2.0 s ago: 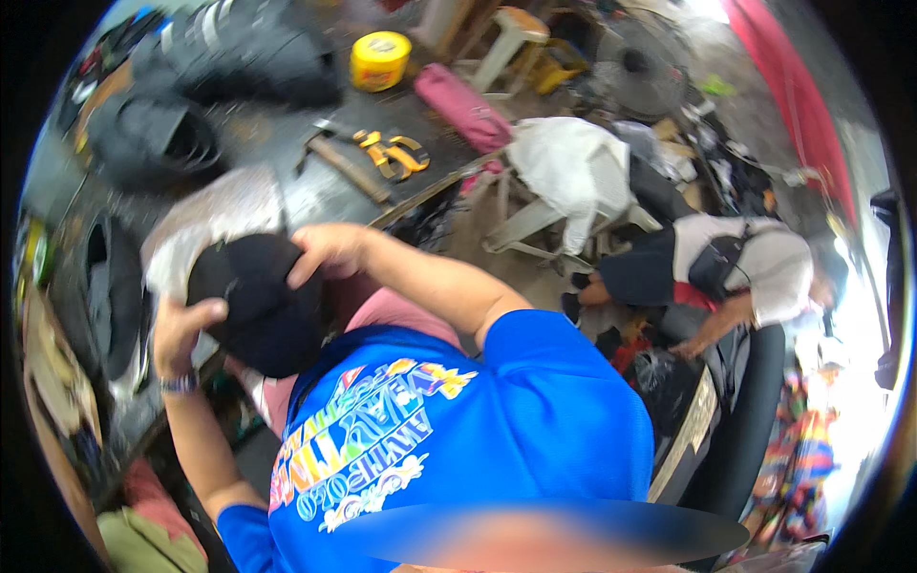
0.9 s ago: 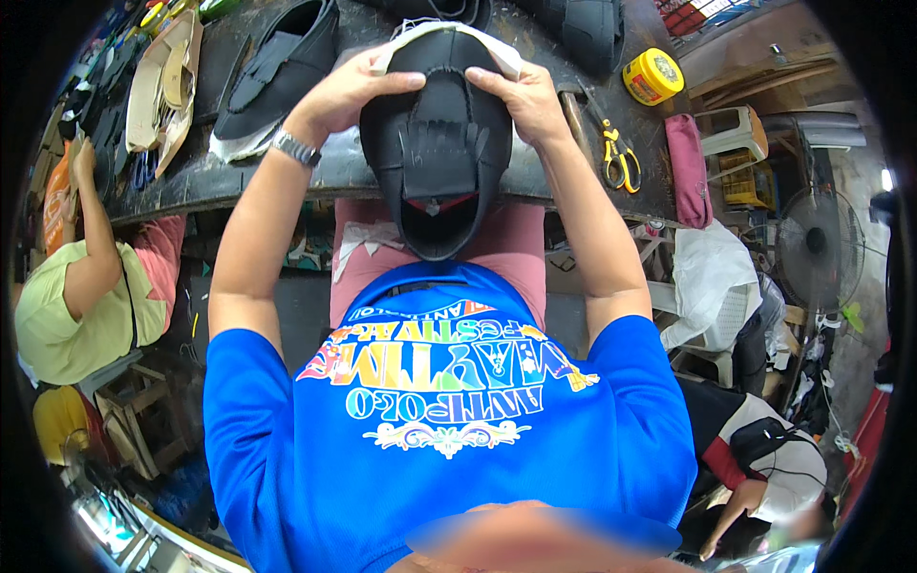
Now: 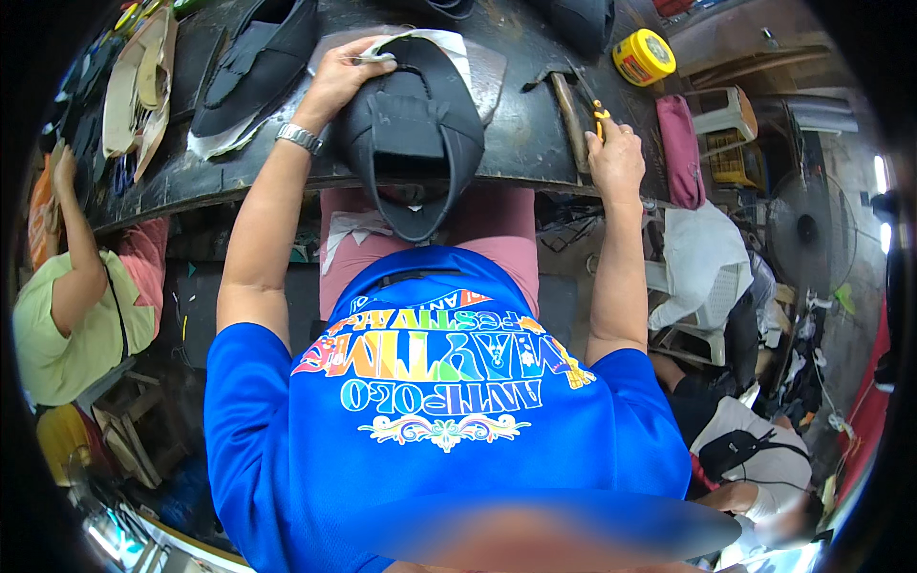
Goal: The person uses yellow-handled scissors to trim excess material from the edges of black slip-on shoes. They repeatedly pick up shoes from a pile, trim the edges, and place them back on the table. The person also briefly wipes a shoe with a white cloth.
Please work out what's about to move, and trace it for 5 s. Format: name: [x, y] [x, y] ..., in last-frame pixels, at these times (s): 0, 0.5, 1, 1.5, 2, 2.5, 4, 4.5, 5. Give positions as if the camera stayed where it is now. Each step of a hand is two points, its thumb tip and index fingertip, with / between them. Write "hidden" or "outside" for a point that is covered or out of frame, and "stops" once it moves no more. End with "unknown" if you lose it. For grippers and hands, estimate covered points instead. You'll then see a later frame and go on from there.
yellow-handled scissors: [600, 117] [609, 124] [560, 154] [480, 189] [476, 188] [472, 188] [469, 197] [473, 208] [469, 198]
black slip-on shoe upper: [411, 132] [362, 158] [377, 159] [386, 159] [383, 176] [377, 180] [370, 196] [360, 201] [360, 206]
left hand: [394, 67]/[395, 42] [329, 78]/[333, 60] [337, 77]/[340, 56] [343, 80]/[349, 61] [362, 88]/[371, 68] [367, 92]/[377, 72] [378, 112]/[351, 115] [377, 131]/[397, 102] [382, 150]/[404, 124]
right hand: [588, 138]/[603, 124] [619, 147]/[635, 139] [559, 183]/[542, 168] [483, 227]/[475, 219] [487, 219]/[474, 213] [484, 221]/[468, 211] [496, 227]/[468, 220] [498, 239]/[481, 236] [498, 233]/[469, 222]

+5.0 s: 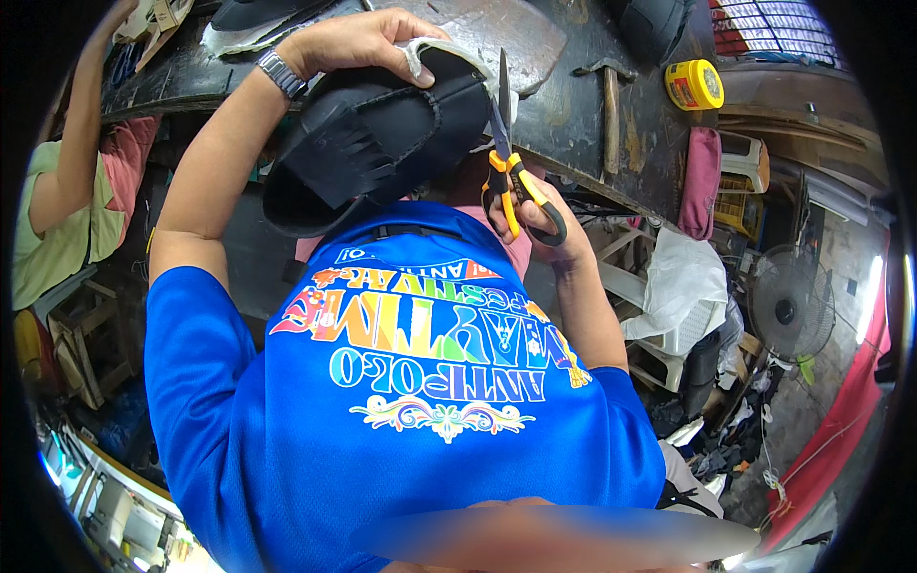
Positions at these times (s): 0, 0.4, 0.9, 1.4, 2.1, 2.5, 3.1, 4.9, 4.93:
yellow-handled scissors: [504, 163] [501, 167] [507, 174] [521, 178] [512, 179] [515, 186] [507, 164] [483, 132] [483, 132]
black slip-on shoe upper: [380, 140] [380, 140] [372, 136] [366, 133] [371, 124] [374, 123] [430, 47] [402, 24] [402, 24]
left hand: [424, 88]/[451, 69] [419, 88]/[451, 66] [417, 109]/[419, 100] [423, 111]/[426, 101] [437, 107]/[438, 103] [442, 106]/[429, 92] [473, 51]/[499, 40] [434, 113]/[472, 95] [432, 114]/[470, 96]
right hand: [525, 207]/[489, 188] [513, 213]/[494, 194] [519, 220]/[504, 201] [525, 225]/[527, 202] [525, 223]/[508, 205] [550, 228]/[507, 216] [517, 191]/[490, 201] [502, 141]/[474, 166] [503, 142]/[473, 166]

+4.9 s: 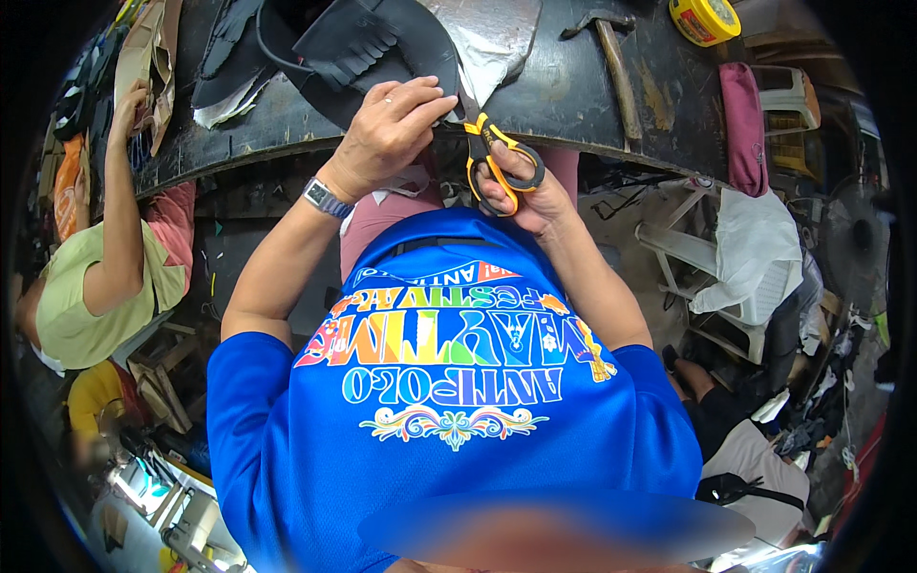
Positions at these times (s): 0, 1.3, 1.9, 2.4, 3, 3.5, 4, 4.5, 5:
yellow-handled scissors: [479, 129] [461, 161] [459, 176] [452, 176] [453, 173] [595, 118] [656, 114] [648, 88] [661, 106]
black slip-on shoe upper: [361, 50] [339, 85] [326, 101] [324, 111] [323, 118] [305, 122] [307, 124] [399, 30] [424, 17]
left hand: [425, 124]/[453, 96] [331, 65]/[334, 37] [320, 98]/[321, 54] [327, 110]/[324, 66] [330, 113]/[330, 64] [231, 165]/[255, 176] [271, 158]/[282, 167] [410, 88]/[395, 83] [364, 83]/[337, 27]
right hand: [500, 134]/[480, 165] [483, 215]/[454, 197] [472, 231]/[469, 212] [466, 234]/[453, 210] [457, 227]/[464, 209] [586, 151]/[590, 145] [660, 141]/[673, 139] [619, 86]/[641, 54] [560, 7]/outside

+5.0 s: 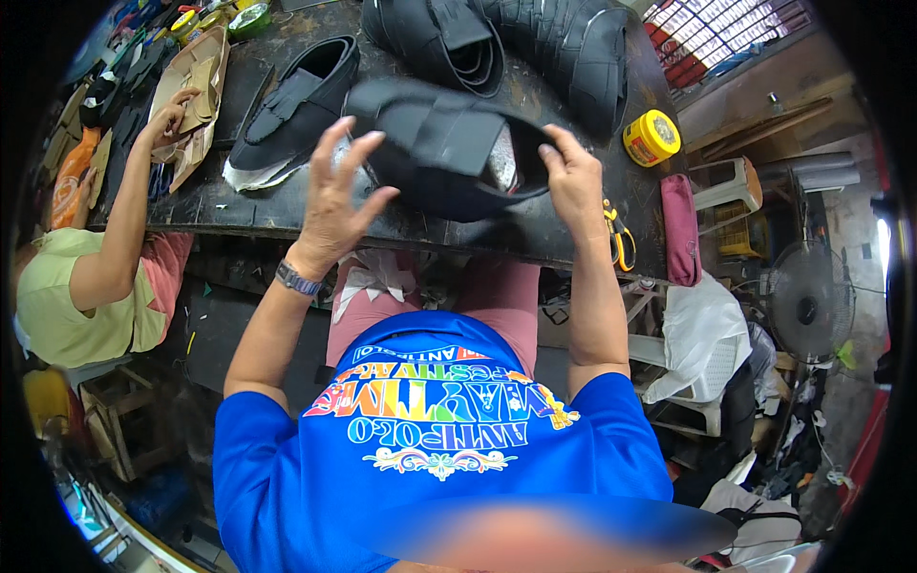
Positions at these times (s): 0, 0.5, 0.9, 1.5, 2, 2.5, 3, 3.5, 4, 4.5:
black slip-on shoe upper: [447, 148] [450, 38] [470, 116] stops
black slip-on shoe upper: [297, 107] [297, 107] [297, 107] [294, 110] [378, 92] [470, 232] [458, 212] [449, 211] [435, 208] [425, 215]
left hand: [390, 193]/[386, 142] [372, 196]/[372, 176] [359, 160]/[360, 154] [346, 84]/[337, 72] [355, 134]/[355, 121] [402, 236]/[417, 240] [428, 203]/[437, 185] [442, 165]/[453, 150] [430, 159]/[431, 142] [406, 158]/[412, 136]
right hand: [543, 148]/[546, 127] [519, 73]/[529, 73] [492, 96]/[520, 79] [484, 197]/[482, 190] [516, 189]/[453, 202] [524, 219]/[490, 209] [519, 195]/[498, 171] [492, 156]/[483, 122] [475, 144]/[474, 115] [615, 237]/[627, 224]

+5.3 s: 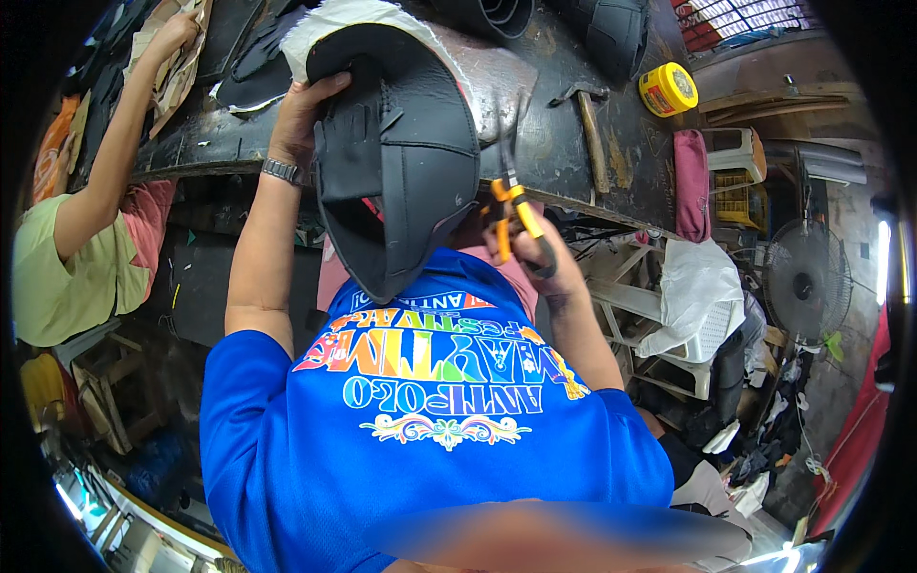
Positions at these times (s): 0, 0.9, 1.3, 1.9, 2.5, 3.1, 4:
yellow-handled scissors: [509, 193] [484, 207] [481, 196] [485, 196] [478, 203] [477, 196] [472, 198]
black slip-on shoe upper: [393, 155] [391, 154] [387, 163] [389, 175] [380, 182] [374, 190] [371, 202]
left hand: [342, 78]/[345, 54] [345, 80]/[350, 55] [358, 86]/[366, 64] [373, 95]/[387, 72] [368, 102]/[385, 72] [377, 122]/[396, 96] [392, 146]/[408, 125]
right hand: [519, 234]/[499, 210] [486, 240]/[479, 231] [488, 230]/[483, 221] [500, 227]/[482, 217] [501, 234]/[477, 227] stops

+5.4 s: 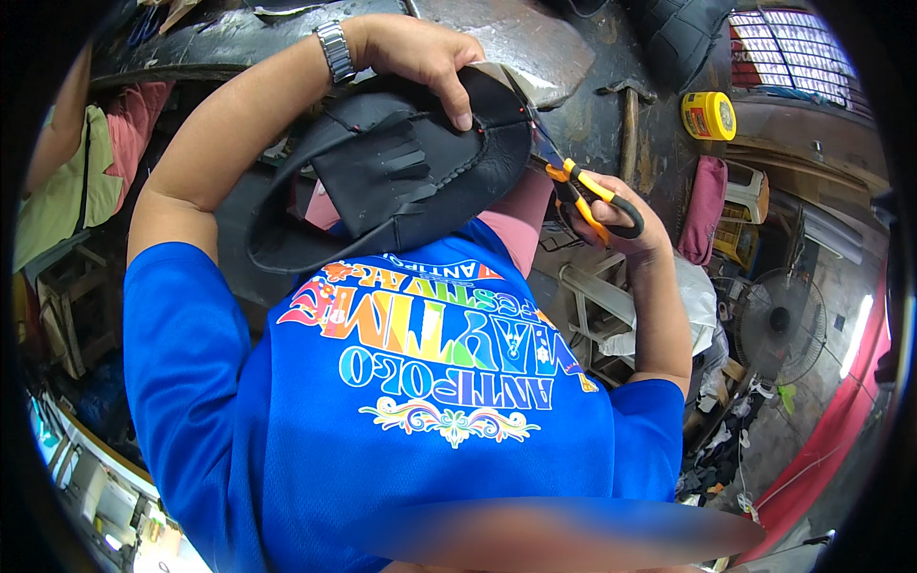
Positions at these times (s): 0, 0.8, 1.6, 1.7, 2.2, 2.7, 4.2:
yellow-handled scissors: [565, 172] [590, 166] [507, 139] [507, 140] [512, 141] [508, 145] [486, 144]
black slip-on shoe upper: [394, 169] [403, 181] [433, 60] [431, 59] [405, 33] [397, 35] [390, 38]
left hand: [462, 131]/[471, 121] [481, 155]/[476, 136] [487, 57]/[526, 44] [496, 53]/[516, 47] [480, 126]/[508, 68] [472, 98]/[490, 75] [432, 104]/[476, 83]
right hand: [592, 208]/[567, 204] [621, 201]/[602, 194] [514, 152]/[490, 168] [519, 154]/[491, 170] [534, 152]/[501, 175] [535, 157]/[495, 188] [513, 158]/[474, 184]

